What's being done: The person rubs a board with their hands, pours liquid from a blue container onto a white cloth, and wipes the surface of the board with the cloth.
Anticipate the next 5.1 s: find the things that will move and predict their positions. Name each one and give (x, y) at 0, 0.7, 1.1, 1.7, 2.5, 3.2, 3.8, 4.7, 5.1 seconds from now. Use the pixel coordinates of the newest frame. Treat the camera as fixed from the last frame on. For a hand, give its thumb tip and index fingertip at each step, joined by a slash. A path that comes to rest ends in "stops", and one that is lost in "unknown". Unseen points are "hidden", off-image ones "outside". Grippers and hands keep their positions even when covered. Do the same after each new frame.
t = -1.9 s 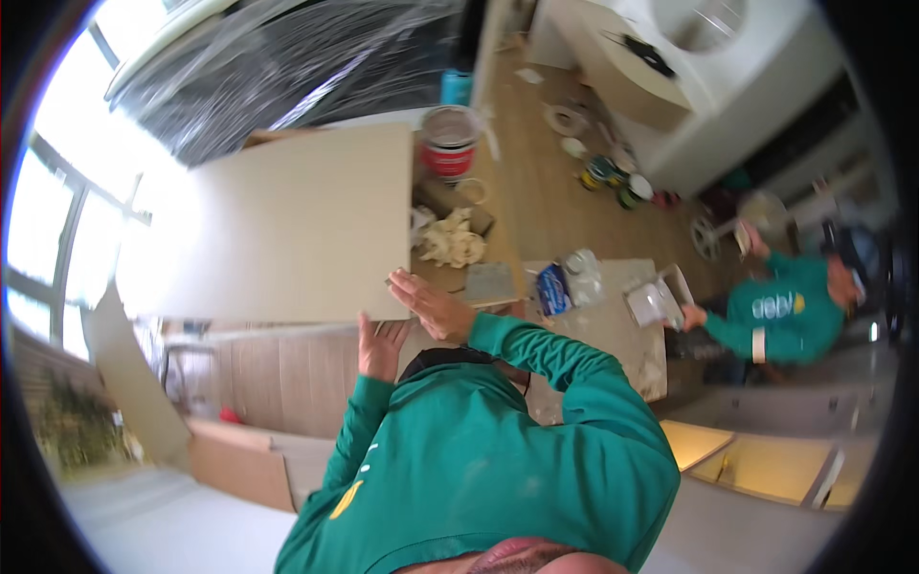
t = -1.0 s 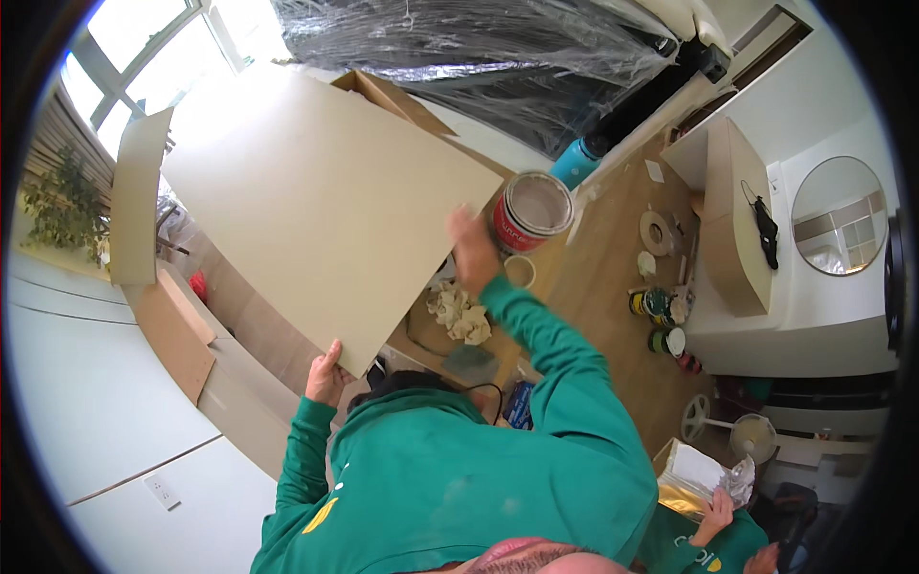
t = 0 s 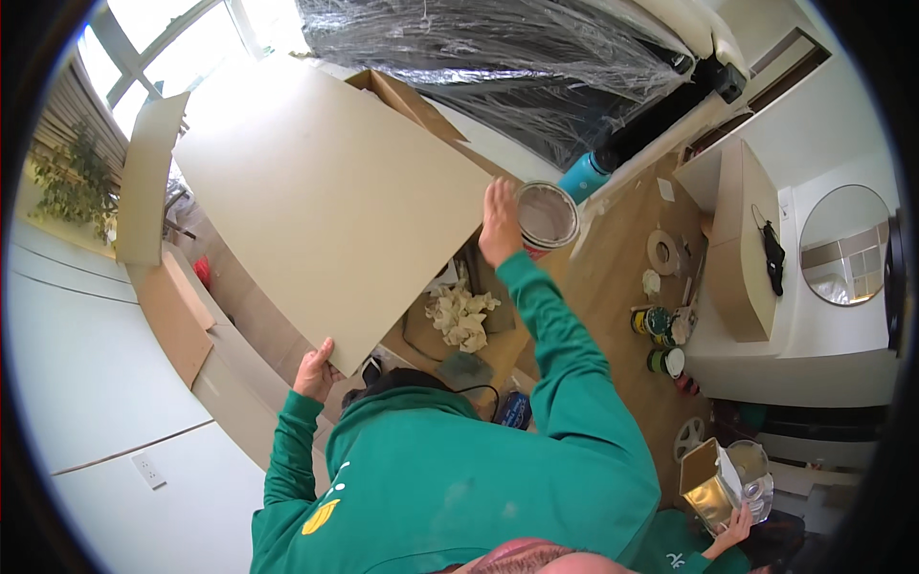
folded sandpaper: (500, 188) (500, 195) (410, 281) (408, 287) (478, 207) (564, 358) (561, 356) (453, 420) (384, 388)
left hand: (325, 340)/(345, 344) (327, 337)/(345, 339) (333, 335)/(351, 339) (339, 328)/(360, 333) (335, 333)/(346, 330) (465, 255)/(470, 213) (427, 327)/(421, 272) (344, 376)/(362, 347) (268, 295)/(283, 269)
right hand: (492, 216)/(493, 183) (492, 228)/(488, 194) (418, 313)/(400, 286) (416, 316)/(398, 292) (488, 235)/(471, 205) (554, 371)/(569, 355) (556, 368)/(574, 347) (438, 430)/(474, 414) (368, 398)/(387, 377)

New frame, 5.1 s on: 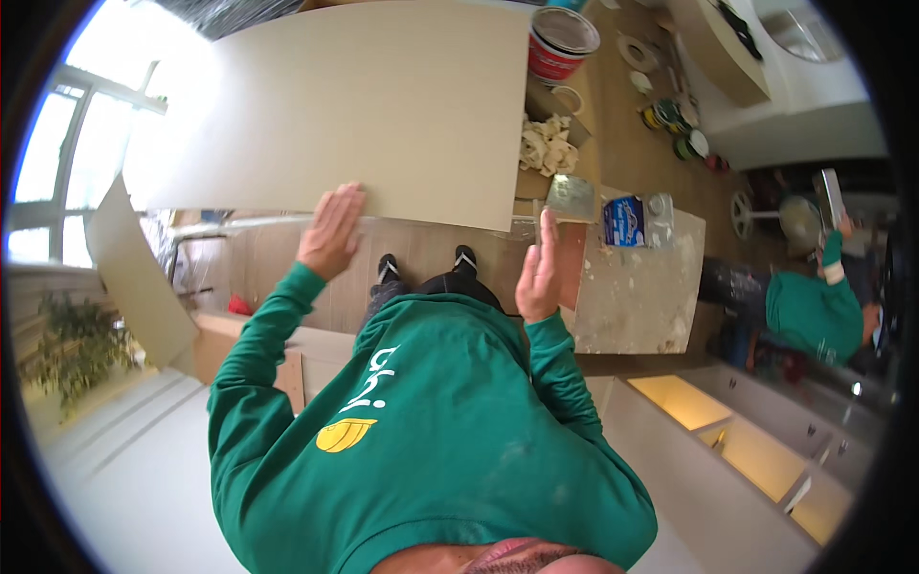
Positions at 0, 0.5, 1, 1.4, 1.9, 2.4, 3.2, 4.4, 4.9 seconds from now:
large beige board: (342, 115) (356, 110) (349, 114) (341, 109) (339, 112) (348, 92) (347, 97) (325, 101) (346, 100)
folded sandpaper: (546, 225) (458, 214) (416, 206) (480, 209) (423, 199) (501, 208) (583, 248) (438, 201) (491, 282)
left hand: (355, 234)/(360, 192) (294, 195)/(316, 149) (295, 193)/(317, 154) (302, 192)/(319, 149) (301, 192)/(318, 151) (306, 193)/(320, 147) (313, 189)/(327, 148) (309, 190)/(324, 148) (369, 234)/(389, 189)
right hand: (536, 245)/(542, 213) (432, 240)/(445, 207) (420, 241)/(424, 204) (465, 239)/(472, 201) (415, 230)/(417, 196) (479, 231)/(494, 198) (558, 255)/(586, 237) (424, 227)/(429, 197) (566, 317)/(594, 308)

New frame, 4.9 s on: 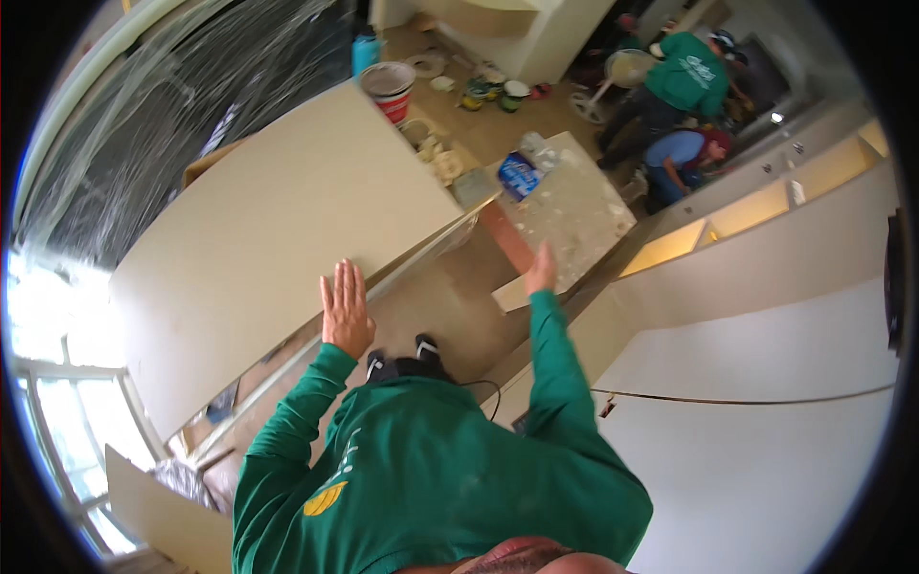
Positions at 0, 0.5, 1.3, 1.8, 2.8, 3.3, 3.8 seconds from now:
large beige board: (270, 237) (270, 237) (266, 258) (272, 247) (258, 238) (263, 246) (218, 282)
folded sandpaper: (470, 275) (531, 295) (320, 303) (352, 281) (412, 223) (442, 197) (202, 414)
left hand: (362, 317)/(353, 268) (446, 260)/(436, 213) (210, 440)/(177, 422) (156, 429)/(162, 427) (151, 427)/(150, 425) (186, 447)/(163, 438) (155, 437)/(183, 422)
right hand: (534, 259)/(545, 236) (529, 301)/(531, 279) (345, 322)/(325, 300) (365, 310)/(344, 288) (417, 257)/(408, 223) (440, 222)/(435, 193) (222, 439)/(198, 422)

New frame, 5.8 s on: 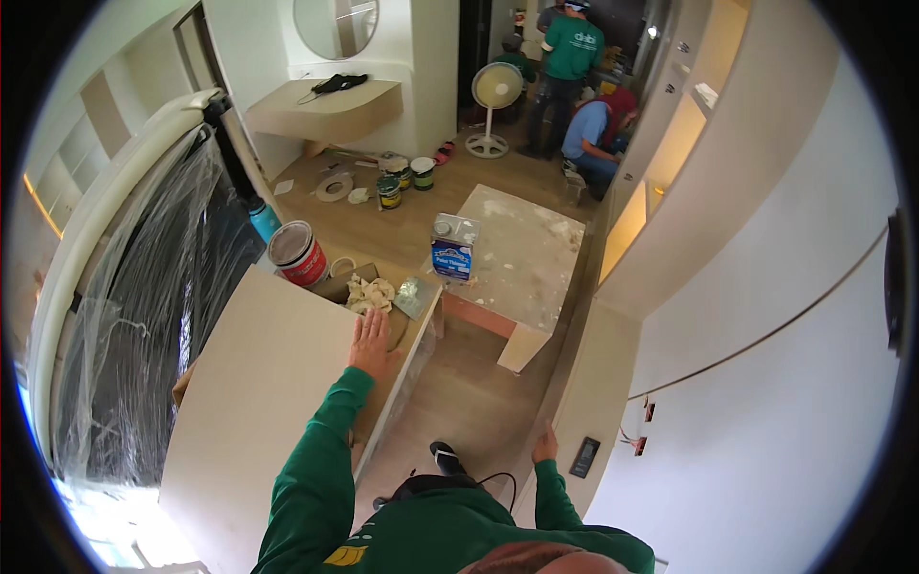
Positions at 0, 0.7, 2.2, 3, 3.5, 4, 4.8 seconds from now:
large beige board: (251, 416) (251, 416) (265, 447) (253, 465) (247, 481) (244, 484) (260, 455)
folded sandpaper: hidden (499, 377) (349, 414) (296, 543) (288, 555) outside (514, 455)
left hand: (399, 352)/(384, 312) (365, 513)/(336, 484) outside outside outside outside (238, 554)/(216, 556)
right hand: (542, 435)/(545, 418) (502, 379)/(498, 364) (361, 438)/(340, 406) (317, 552)/(289, 549) (307, 564)/(283, 559) outside (502, 460)/(507, 441)

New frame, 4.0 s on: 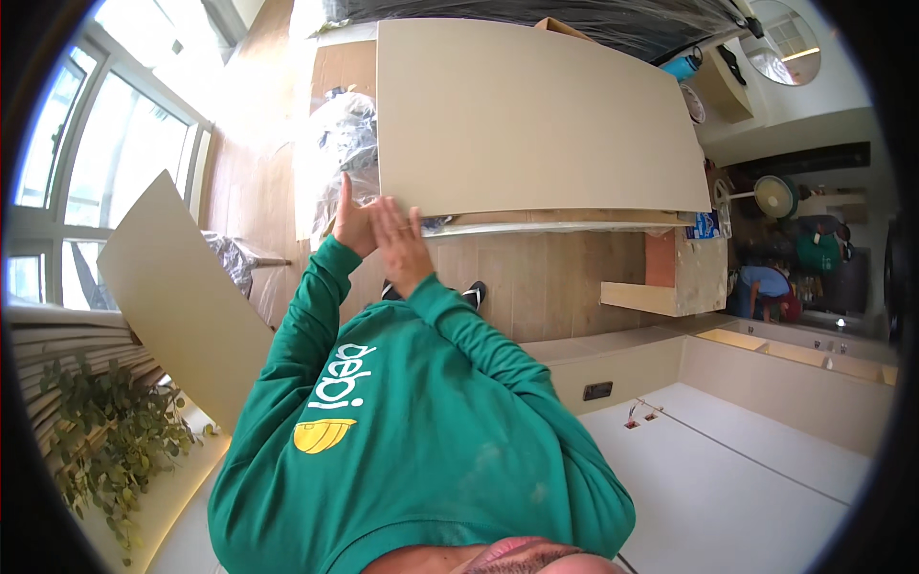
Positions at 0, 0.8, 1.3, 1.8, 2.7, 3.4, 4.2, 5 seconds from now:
large beige board: (543, 122) (546, 126) (569, 119) (558, 132) (579, 118) (558, 128) (534, 139) (538, 126)
folded sandpaper: (385, 208) (602, 334) (698, 218) (642, 109) (607, 60) (630, 68) (652, 75) (577, 45)
left hand: (341, 177)/(405, 190) (398, 135)/(359, 109) (529, 89)/(508, 54) (595, 71)/(581, 44) (591, 63)/(588, 41) unknown
right hand: (398, 242)/(389, 209) (596, 328)/(608, 323) (680, 229)/(704, 213) (639, 131)/(644, 103) (622, 79)/(619, 60) (644, 83)/(639, 67) (650, 86)/(649, 70) (576, 65)/(572, 41)

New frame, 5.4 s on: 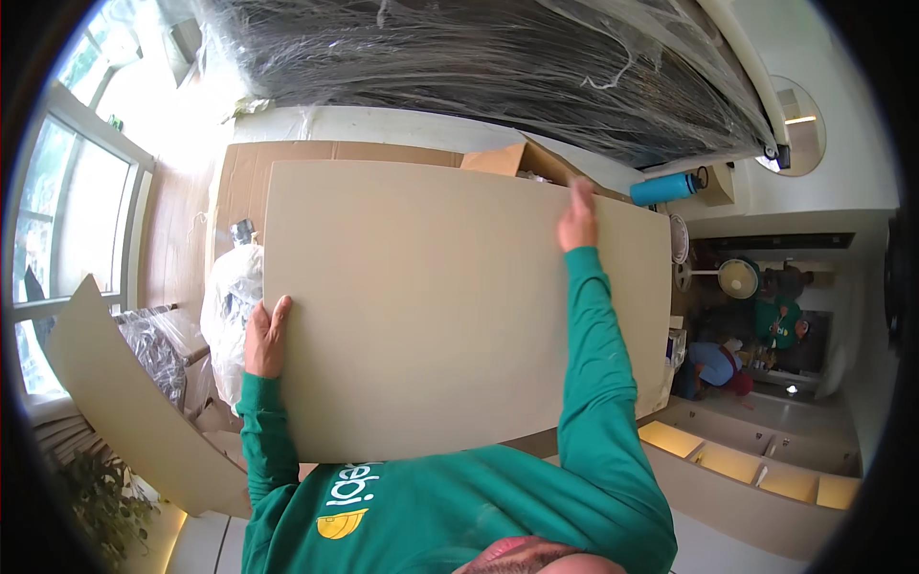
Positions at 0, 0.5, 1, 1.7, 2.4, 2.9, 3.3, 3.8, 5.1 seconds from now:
large beige board: (477, 304) (463, 294) (460, 300) (500, 306) (506, 300) (545, 312) (764, 445) (739, 229) (559, 316)
folded sandpaper: (579, 187) (290, 151) (353, 159) (616, 199) (529, 184) (643, 169) hidden (680, 458) (482, 430)
left hand: (283, 299)/(285, 302) (297, 296)/(295, 296) (299, 302)/(297, 300) (325, 382)/(322, 360) (446, 434)/(453, 419) (445, 430)/(442, 411) (278, 409)/(303, 327) unknown
right hand: (559, 204)/(561, 176) (297, 182)/(293, 147) (363, 188)/(354, 155) (606, 206)/(610, 184) (533, 195)/(542, 176) (627, 191)/(642, 175) (861, 437)/(862, 421) (674, 455)/(673, 445) (489, 420)/(476, 400)

